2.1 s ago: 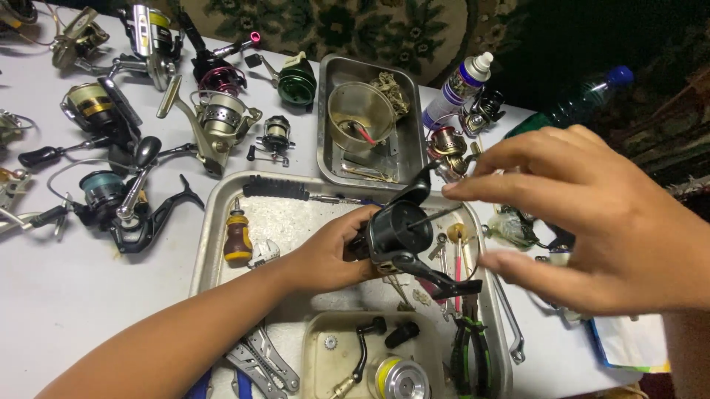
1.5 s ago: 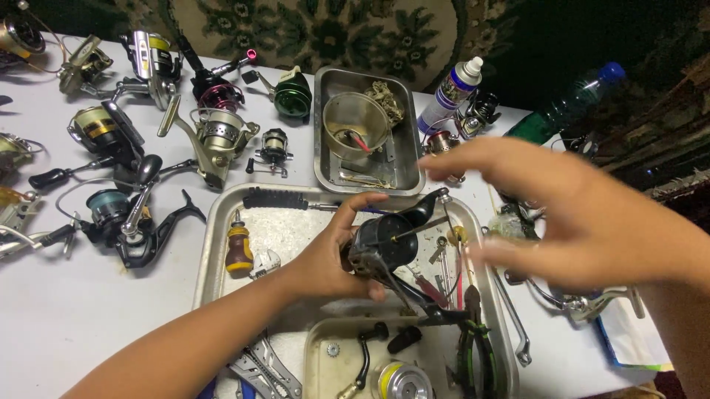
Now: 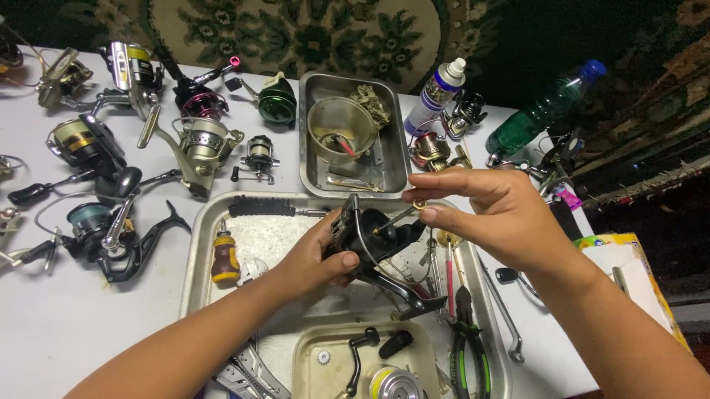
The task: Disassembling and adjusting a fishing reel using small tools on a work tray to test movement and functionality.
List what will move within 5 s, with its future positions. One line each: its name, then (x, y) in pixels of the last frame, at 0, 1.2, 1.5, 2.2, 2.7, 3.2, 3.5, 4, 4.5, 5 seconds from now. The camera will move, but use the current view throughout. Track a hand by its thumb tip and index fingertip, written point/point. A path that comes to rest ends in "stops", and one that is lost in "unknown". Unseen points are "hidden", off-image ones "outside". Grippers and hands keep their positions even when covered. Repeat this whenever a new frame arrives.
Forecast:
black spinning reel body: (368, 235) (367, 248) (368, 250) (369, 247) (371, 249) (371, 251) stops
small brass nut: (419, 204) (386, 244) hidden hidden hidden hidden hidden hidden hidden hidden
left hand: (358, 258)/(371, 214) (365, 266)/(380, 227) (368, 268)/(380, 233) (369, 268)/(381, 234) (371, 268)/(383, 236) (372, 270)/(382, 238) (371, 271)/(382, 238) (373, 277)/(381, 241) (375, 280)/(385, 240) (374, 274)/(383, 238)
right hand: (422, 217)/(411, 180) (392, 249)/(390, 241) (391, 251)/(395, 243) (395, 258)/(396, 240) (395, 253)/(399, 245) (403, 254)/(400, 241) (397, 255)/(404, 245) (397, 259)/(413, 248) (399, 251)/(435, 265) (403, 259)/(410, 246)

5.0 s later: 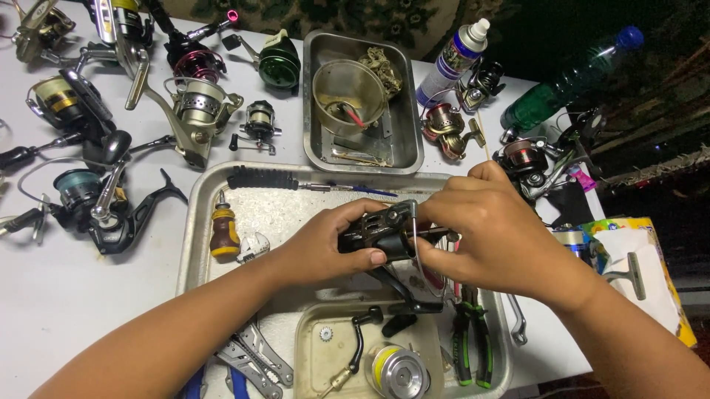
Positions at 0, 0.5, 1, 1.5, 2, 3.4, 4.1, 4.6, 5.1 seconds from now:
left hand: (384, 256)/(394, 218) (385, 258)/(395, 222) (384, 254)/(394, 226) (383, 250)/(395, 212) (380, 242)/(392, 215) stops
right hand: (415, 241)/(424, 228) (410, 237)/(441, 247) (411, 229)/(443, 245) (412, 240)/(422, 229) (408, 231)/(401, 221) (407, 228)/(406, 219) (410, 231)/(407, 218) (413, 234)/(404, 222) (413, 231)/(409, 225)

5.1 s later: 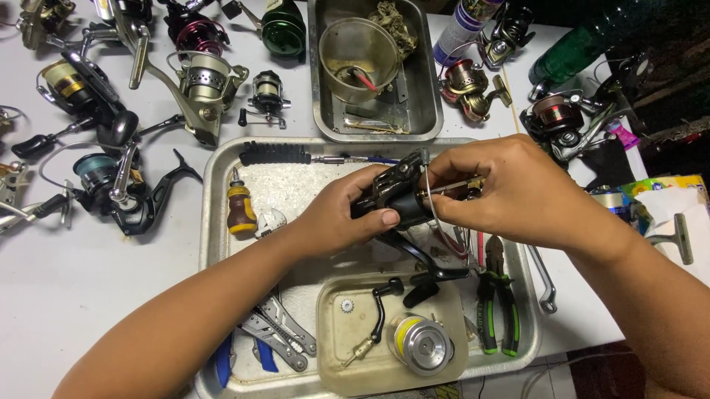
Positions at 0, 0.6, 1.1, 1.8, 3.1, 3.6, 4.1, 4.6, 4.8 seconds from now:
black spinning reel body: (398, 197) (398, 196) (397, 193) (397, 192) (397, 195) (398, 199) (392, 200) (363, 154) (320, 125)
left hand: (396, 215)/(410, 179) (396, 213)/(408, 175) (395, 210)/(407, 170) (395, 209)/(406, 169) (395, 211)/(407, 173) (395, 216)/(407, 174) (391, 213)/(406, 187) (353, 158)/(359, 152) (302, 129)/(328, 136)
right hand: (432, 200)/(427, 193) (430, 199)/(424, 187) (429, 196)/(422, 186) (426, 196)/(420, 185) (431, 203)/(427, 191) (423, 205)/(427, 191) (417, 200)/(430, 193) (504, 223)/(503, 212) (418, 234)/(411, 214)

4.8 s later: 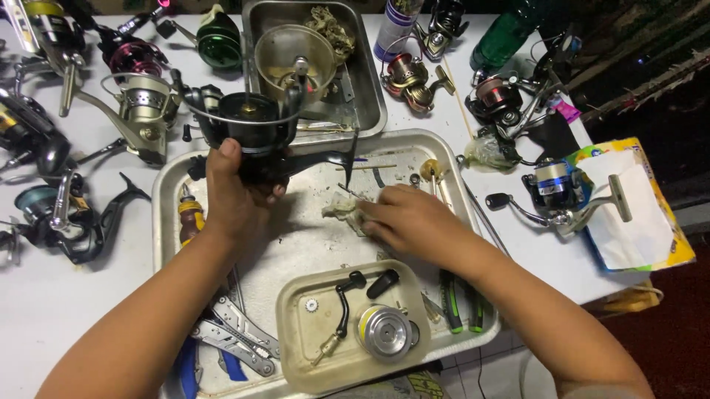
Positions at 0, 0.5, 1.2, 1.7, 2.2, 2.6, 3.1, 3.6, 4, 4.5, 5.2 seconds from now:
black spinning reel body: (251, 131) (250, 130) (252, 136) (271, 143) (288, 151) (303, 164) (311, 171) (306, 170) (282, 144) (275, 137) (301, 174)
long offset ring wrench: (483, 216) (483, 216) (483, 216) (483, 216) (488, 204) (534, 190) (417, 193) (428, 203) (456, 182) (476, 179) (445, 189)
small brass nut: (248, 109) (251, 108) (252, 114) (272, 125) (287, 139) (306, 152) (317, 163) (313, 165) (296, 148) (274, 126) (307, 159)
left hand: (230, 136)/(263, 140) (225, 133)/(264, 139) (236, 146)/(270, 130) (267, 156)/(278, 135) (304, 184)/(284, 126) (319, 197)/(297, 132) (327, 204)/(303, 139) (333, 211)/(292, 131) (283, 167)/(282, 119) (268, 166)/(277, 120) (328, 208)/(281, 155)
right hand: (367, 226)/(359, 207) (341, 216)/(341, 214) (367, 216)/(365, 225) (515, 193)/(513, 163) (495, 217)/(492, 214) (541, 211)/(544, 179) (436, 224)/(422, 185) (432, 222)/(429, 178) (460, 201)/(439, 173) (479, 187)/(463, 164) (449, 211)/(445, 165)

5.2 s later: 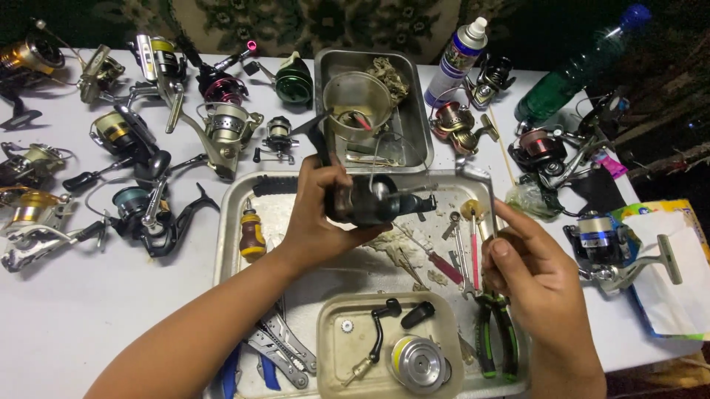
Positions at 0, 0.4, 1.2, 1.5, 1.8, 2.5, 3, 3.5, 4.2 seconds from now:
black spinning reel body: (362, 199) (363, 205) (365, 215) (366, 218) (373, 222) (362, 217) stops
long offset ring wrench: (494, 227) (474, 254) (428, 291) (429, 291) (461, 271) (417, 298) (409, 301) (430, 297) (447, 262)
small brass nut: (367, 187) (379, 203) hidden hidden hidden hidden hidden (373, 217) hidden
left hand: (380, 232)/(347, 181) (376, 227)/(345, 193) (352, 219)/(347, 217) (354, 221)/(362, 195) (378, 231)/(378, 199) (363, 210)/(356, 193) (366, 217)/(354, 195) (365, 209)/(356, 191) (367, 217)/(358, 197)
right hand: (496, 248)/(494, 206) (476, 275)/(472, 234) (430, 310)/(423, 256) (431, 312)/(425, 257) (453, 278)/(438, 235) (414, 309)/(397, 265) (412, 315)/(383, 285) (434, 301)/(411, 296) (438, 259)/(426, 249)

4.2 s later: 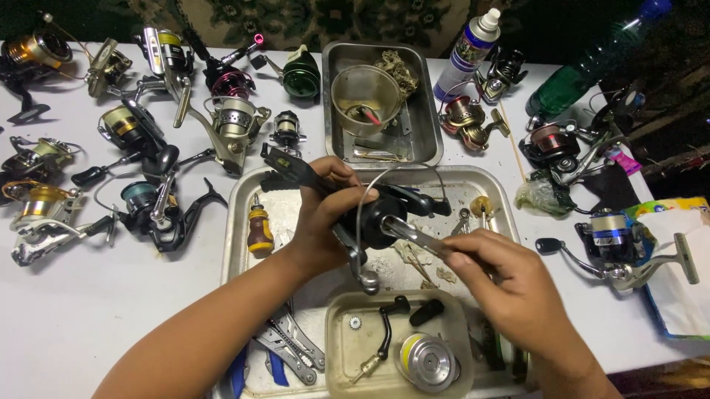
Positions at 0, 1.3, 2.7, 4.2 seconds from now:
black spinning reel body: (372, 219) (381, 210) (371, 196) (369, 199)
long offset ring wrench: (460, 260) (475, 248) (416, 292) (403, 293)
left hand: (377, 214)/(370, 194) (385, 225)/(382, 178) (381, 204)/(369, 168) (380, 207)/(364, 168)
right hand: (451, 258)/(438, 247) (470, 252)/(453, 241) (418, 276)/(408, 278) (406, 273)/(399, 271)

